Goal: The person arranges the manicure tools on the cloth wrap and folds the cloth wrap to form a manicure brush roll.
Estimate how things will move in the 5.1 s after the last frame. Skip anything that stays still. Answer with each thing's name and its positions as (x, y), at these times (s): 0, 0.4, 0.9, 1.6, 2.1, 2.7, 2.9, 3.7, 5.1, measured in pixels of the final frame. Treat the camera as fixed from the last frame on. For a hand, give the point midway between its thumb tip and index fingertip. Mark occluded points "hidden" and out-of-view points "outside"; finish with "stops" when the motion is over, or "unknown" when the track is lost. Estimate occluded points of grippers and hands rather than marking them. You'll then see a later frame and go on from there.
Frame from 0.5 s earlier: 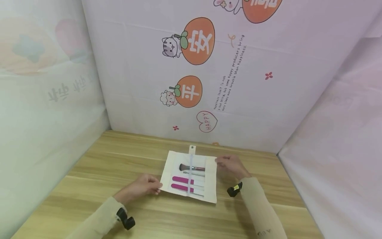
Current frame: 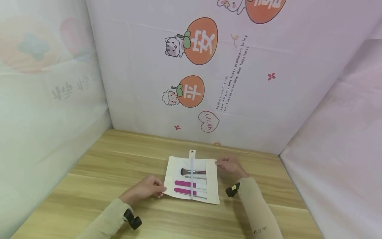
white cloth manicure tool wrap: (192, 180) (192, 181) (191, 181) (192, 180) (191, 178) (192, 175) (192, 174) (191, 173) (192, 170)
left hand: (169, 191) (167, 192) (167, 187) (169, 192) (168, 189) (169, 177) (170, 175) (169, 175) (172, 175)
right hand: (220, 162) (220, 166) (219, 182) (220, 201) (222, 197) (226, 183) (225, 182) (221, 181) (218, 177)

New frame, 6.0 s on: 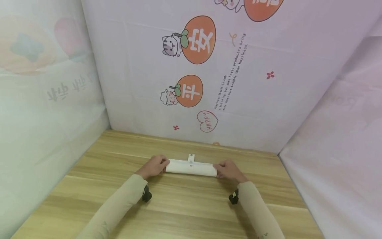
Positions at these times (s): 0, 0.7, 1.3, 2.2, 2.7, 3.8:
right hand: (218, 168) (217, 169) (212, 159) (196, 157) (196, 156) (195, 165)

